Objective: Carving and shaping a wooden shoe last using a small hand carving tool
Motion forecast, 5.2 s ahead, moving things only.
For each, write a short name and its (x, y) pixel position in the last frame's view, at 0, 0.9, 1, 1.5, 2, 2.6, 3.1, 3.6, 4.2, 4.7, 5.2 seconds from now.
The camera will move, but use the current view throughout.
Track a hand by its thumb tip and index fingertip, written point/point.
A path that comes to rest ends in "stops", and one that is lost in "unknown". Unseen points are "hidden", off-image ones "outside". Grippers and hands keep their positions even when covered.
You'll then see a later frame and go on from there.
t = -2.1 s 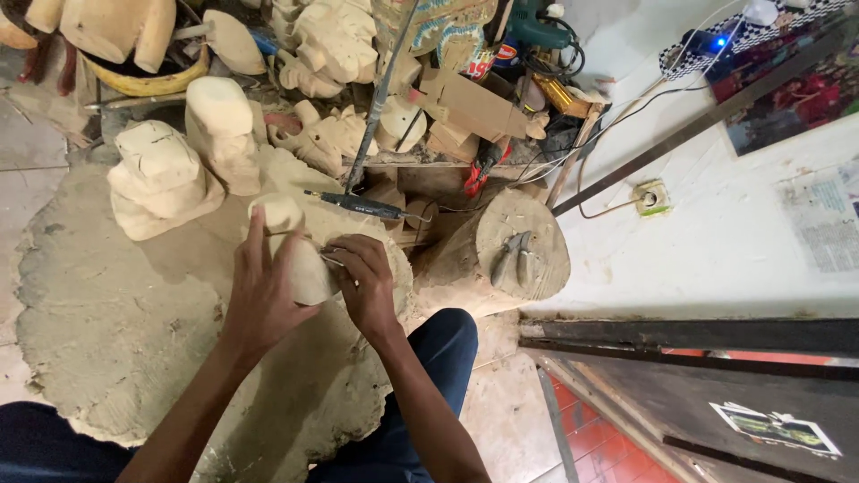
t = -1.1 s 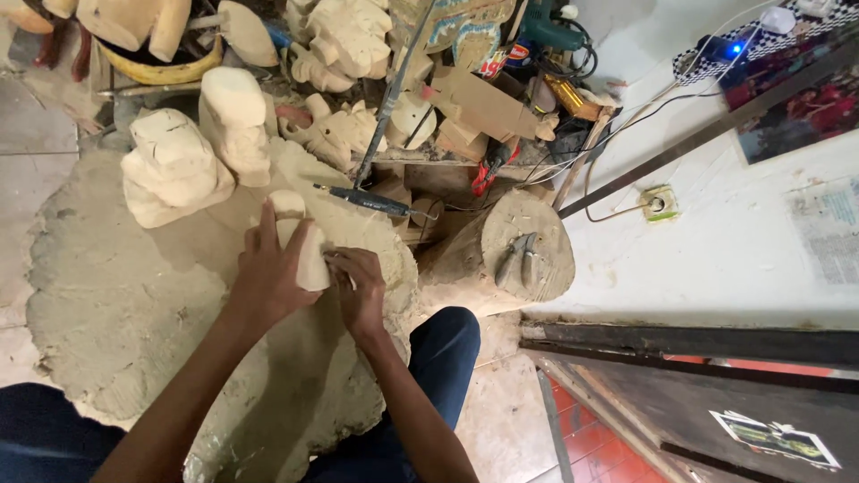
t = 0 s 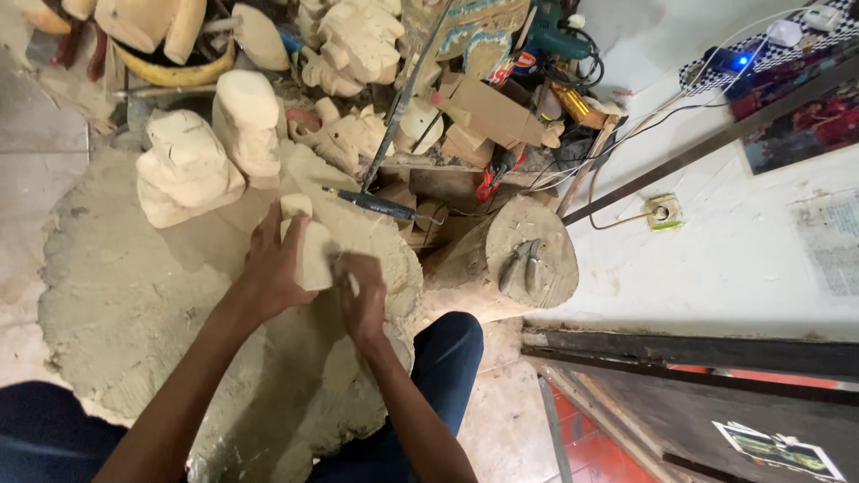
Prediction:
small dark hand tool (folded sandpaper): (340, 267) (337, 245) (333, 248) (330, 246) (334, 270) (335, 262) (352, 256) (336, 259) (343, 264) (338, 253) (343, 254)
left hand: (319, 296)/(308, 213) (318, 295)/(305, 214) (319, 295)/(305, 214) (320, 293)/(296, 213) (320, 295)/(296, 212) (317, 298)/(299, 220) (315, 299)/(303, 229) (314, 299)/(322, 223) (325, 293)/(326, 228) (325, 288)/(323, 217) (327, 294)/(320, 218)
right hand: (336, 268)/(329, 266) (337, 249)/(331, 238) (332, 251)/(323, 243) (333, 246)/(323, 235) (333, 272)/(326, 269) (339, 265)/(330, 255) (356, 256)/(347, 246) (338, 263)/(333, 259) (343, 266)/(340, 262) (332, 261)/(332, 256) (338, 256)/(340, 242)

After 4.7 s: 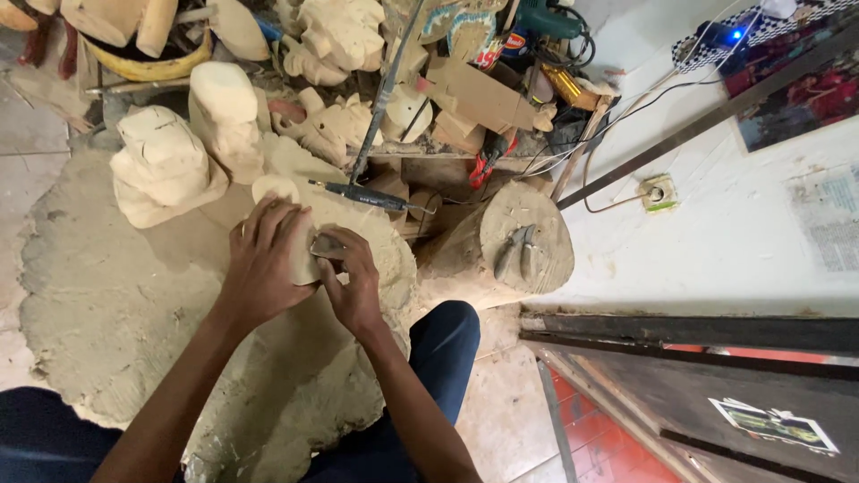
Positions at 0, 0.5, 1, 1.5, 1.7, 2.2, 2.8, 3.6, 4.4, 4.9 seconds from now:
small dark hand tool (folded sandpaper): (326, 247) (332, 248) (358, 233) (344, 256) (340, 256) (382, 243) (326, 254) (325, 249) (298, 235) (314, 268)
left hand: (315, 283)/(309, 211) (318, 289)/(306, 211) (319, 289)/(306, 219) (321, 292)/(309, 222) (321, 294)/(308, 224) (323, 286)/(311, 228) (328, 295)/(305, 218) (319, 294)/(265, 215) (322, 301)/(253, 223) (317, 300)/(255, 225)
right hand: (321, 255)/(320, 250) (327, 250)/(328, 235) (357, 239)/(354, 231) (344, 250)/(342, 249) (338, 252)/(339, 252) (377, 244)/(379, 242) (324, 254)/(323, 246) (323, 246)/(318, 245) (288, 238)/(286, 240) (307, 274)/(306, 273)

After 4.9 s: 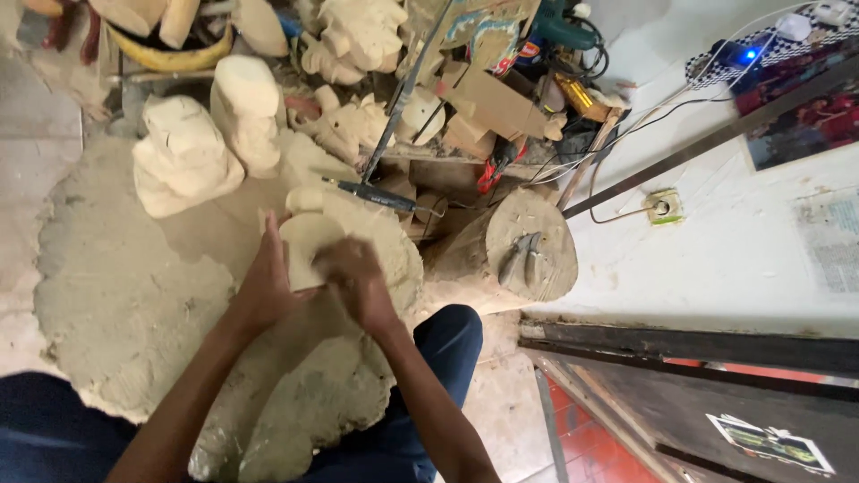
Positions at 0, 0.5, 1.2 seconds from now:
small dark hand tool (folded sandpaper): (326, 264) (364, 249) (350, 264)
left hand: (326, 297)/(269, 219) (320, 295)/(317, 220) (316, 223)/(314, 218)
right hand: (318, 270)/(318, 269) (365, 252)/(362, 250) (360, 256)/(347, 262)

